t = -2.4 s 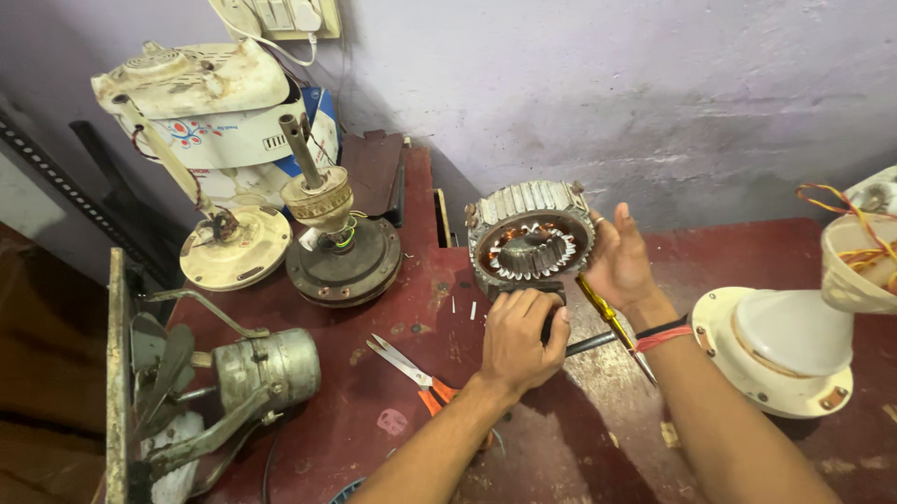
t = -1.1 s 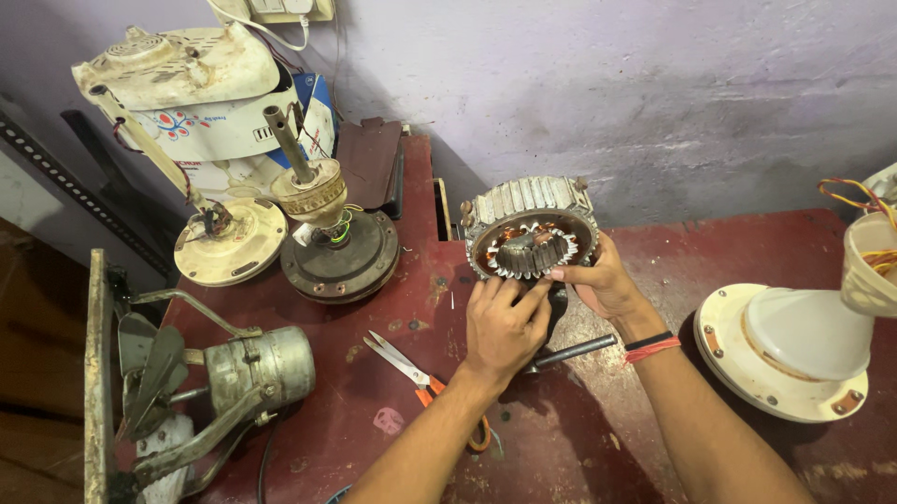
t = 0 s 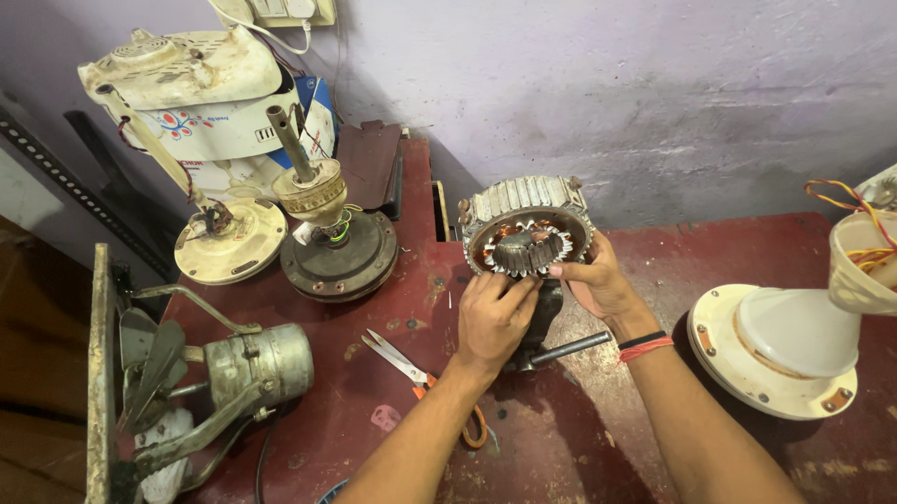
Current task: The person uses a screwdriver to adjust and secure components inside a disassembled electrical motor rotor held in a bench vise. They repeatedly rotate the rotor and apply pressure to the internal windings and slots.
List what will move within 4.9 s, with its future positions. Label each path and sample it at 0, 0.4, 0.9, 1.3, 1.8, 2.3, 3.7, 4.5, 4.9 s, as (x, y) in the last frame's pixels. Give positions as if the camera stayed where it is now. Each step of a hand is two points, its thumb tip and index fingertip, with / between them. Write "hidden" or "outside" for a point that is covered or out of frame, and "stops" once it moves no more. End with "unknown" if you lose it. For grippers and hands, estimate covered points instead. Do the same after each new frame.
left hand: (534, 289)/(533, 277) (535, 292)/(536, 282) (538, 288)/(533, 278) (540, 290)/(541, 278) (545, 291)/(545, 279) (559, 302)/(567, 282) (518, 283)/(524, 261) (528, 291)/(533, 261) (527, 289)/(532, 252)
right hand: (552, 270)/(551, 221) (554, 272)/(552, 220) (582, 293)/(591, 244) (570, 357)/(589, 325) (570, 356)/(577, 351) (578, 355)/(581, 349) (570, 277)/(575, 274) (545, 254)/(554, 248) (562, 300)/(570, 289)

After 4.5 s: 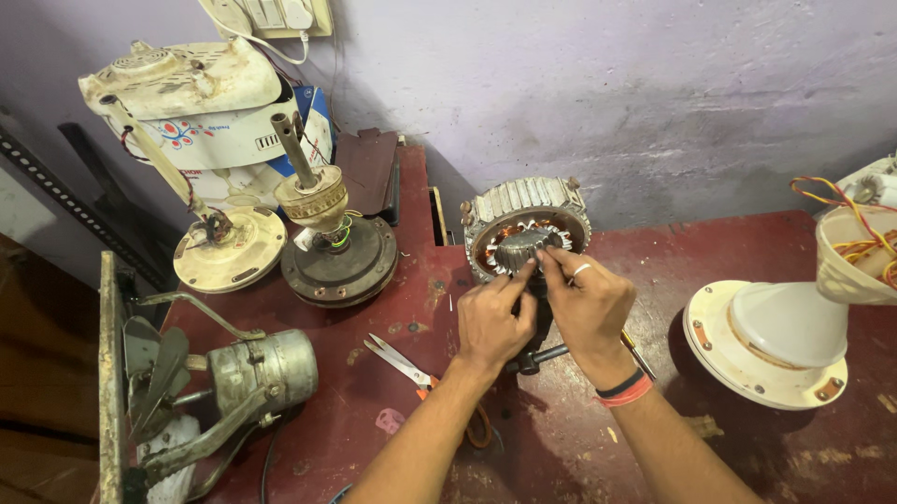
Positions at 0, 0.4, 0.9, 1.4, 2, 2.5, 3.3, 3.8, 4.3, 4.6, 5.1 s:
left hand: (526, 290)/(531, 261) (526, 288)/(529, 252) (534, 271)/(529, 248) (527, 279)/(528, 257) (530, 281)/(530, 264) (510, 284)/(513, 265) (530, 287)/(527, 243) (540, 272)/(527, 243) (538, 281)/(530, 262) stops
right hand: (543, 254)/(551, 247) (561, 298)/(568, 287) (565, 299)/(582, 285) (571, 279)/(579, 277) (573, 275)/(579, 276) (560, 270)/(567, 268) (555, 280)/(563, 275) (563, 282)/(568, 275) (569, 275)/(575, 272) (626, 211)/(598, 216) (640, 202)/(567, 210)

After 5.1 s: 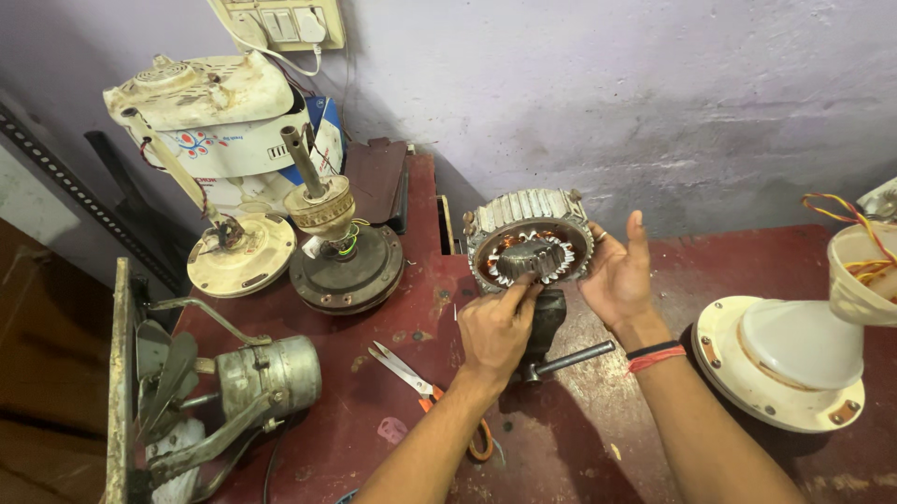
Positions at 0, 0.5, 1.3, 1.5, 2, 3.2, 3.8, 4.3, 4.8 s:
steel vise handle bar: (568, 361) (568, 361) (568, 361) (568, 361) (568, 361) (568, 361) (545, 369) (529, 375) (531, 373)
left hand: (537, 288)/(531, 277) (539, 288)/(530, 263) (533, 296)/(539, 286) (536, 298)/(540, 288) (540, 296)/(538, 287) (612, 462)/(600, 451) (596, 341)/(575, 336) (579, 339)/(572, 342) (581, 351)/(572, 356)
right hand: (645, 214)/(572, 221) (629, 205)/(550, 230) (609, 201)/(538, 217) (600, 203)/(543, 214) (606, 215)/(550, 220) (602, 215)/(548, 216) (616, 213)/(551, 224) (618, 216)/(560, 221) (621, 220)/(568, 225)

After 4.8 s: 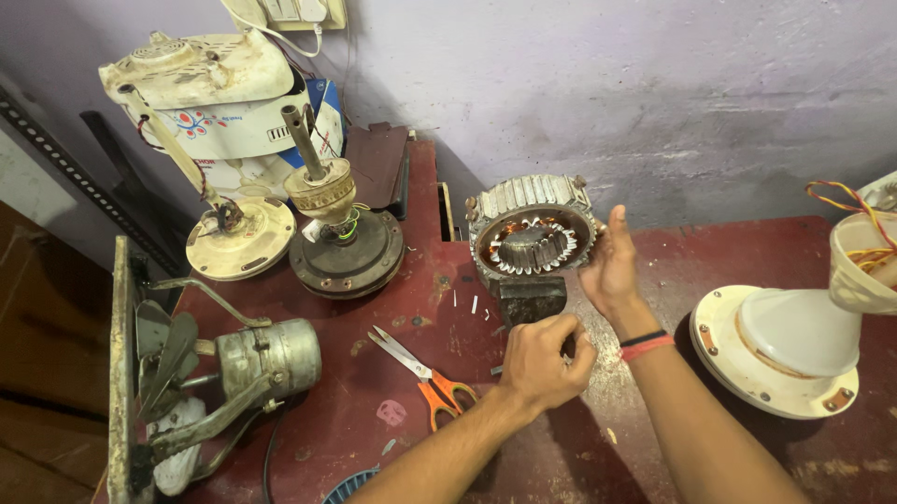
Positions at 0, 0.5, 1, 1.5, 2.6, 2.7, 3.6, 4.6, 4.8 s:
steel vise handle bar: (533, 360) (556, 349) stops
left hand: (584, 338)/(575, 343) (546, 289)/(541, 285) (551, 297)/(542, 259) (543, 281)/(538, 260) (541, 277)/(538, 261) (541, 277)/(538, 261) (542, 278)/(539, 261) (546, 276)/(536, 257) (542, 280)/(536, 264)
right hand: (626, 208)/(573, 213) (588, 301)/(601, 298) (580, 299)/(589, 301) (578, 311)/(588, 316) (609, 239)/(612, 208) (607, 229)/(594, 200) (607, 231)/(561, 217) (560, 268)/(551, 230) (555, 274)/(550, 232)

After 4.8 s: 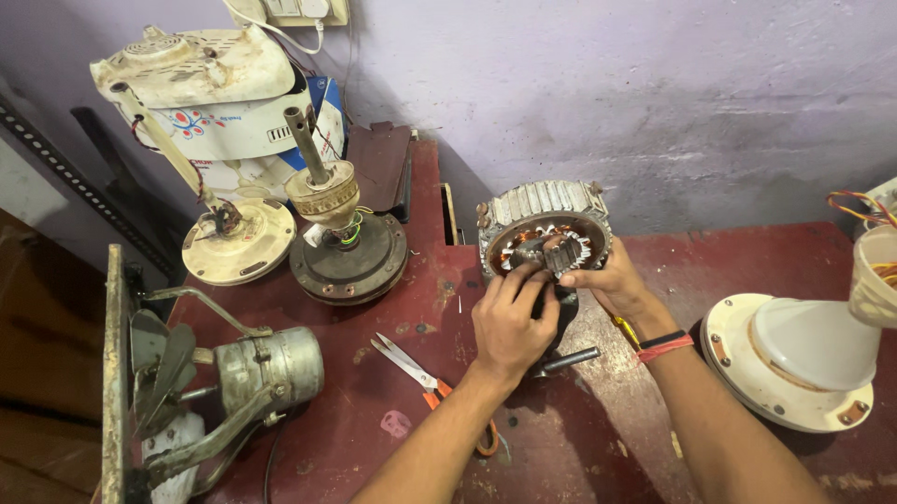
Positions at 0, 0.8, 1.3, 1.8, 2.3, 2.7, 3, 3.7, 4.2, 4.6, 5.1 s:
left hand: (551, 288)/(545, 272) (552, 296)/(549, 267) (558, 288)/(550, 267) (551, 286)/(549, 269) (565, 291)/(556, 290) (576, 295)/(575, 295) (566, 313)/(578, 296) (574, 324)/(582, 311) (576, 337)/(576, 344) (565, 301)/(562, 291) (559, 294)/(555, 288)
right hand: (563, 281)/(557, 238) (582, 264)/(584, 205) (574, 280)/(566, 227) (566, 283)/(560, 234) (566, 281)/(565, 234) (563, 277)/(563, 236) (563, 279)/(563, 235) (586, 268)/(566, 229) (566, 279)/(566, 234) (577, 279)/(570, 234) (567, 273)/(562, 233)

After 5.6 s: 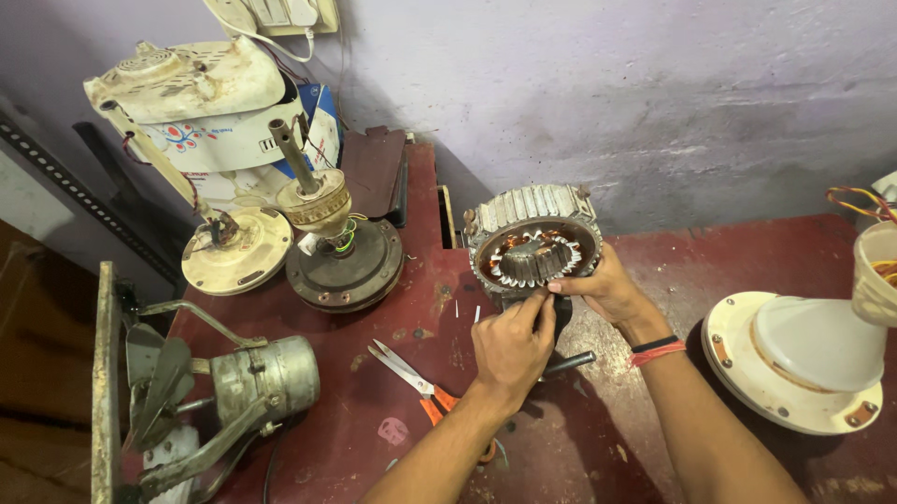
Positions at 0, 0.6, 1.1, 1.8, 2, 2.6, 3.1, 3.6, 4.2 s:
left hand: (550, 298)/(545, 289) (551, 300)/(546, 292) (550, 300)/(545, 293) (565, 311)/(567, 287) (570, 315)/(575, 287) (572, 316)/(575, 290) (571, 322)/(575, 301) (557, 322)/(531, 260) (559, 316)/(537, 266)
right hand: (554, 286)/(548, 238) (563, 280)/(559, 235) (581, 295)/(586, 280) (593, 330)/(589, 330) (596, 351)/(595, 348) (595, 404)/(598, 398) (602, 313)/(630, 266) (553, 286)/(558, 230) (554, 288)/(553, 244)

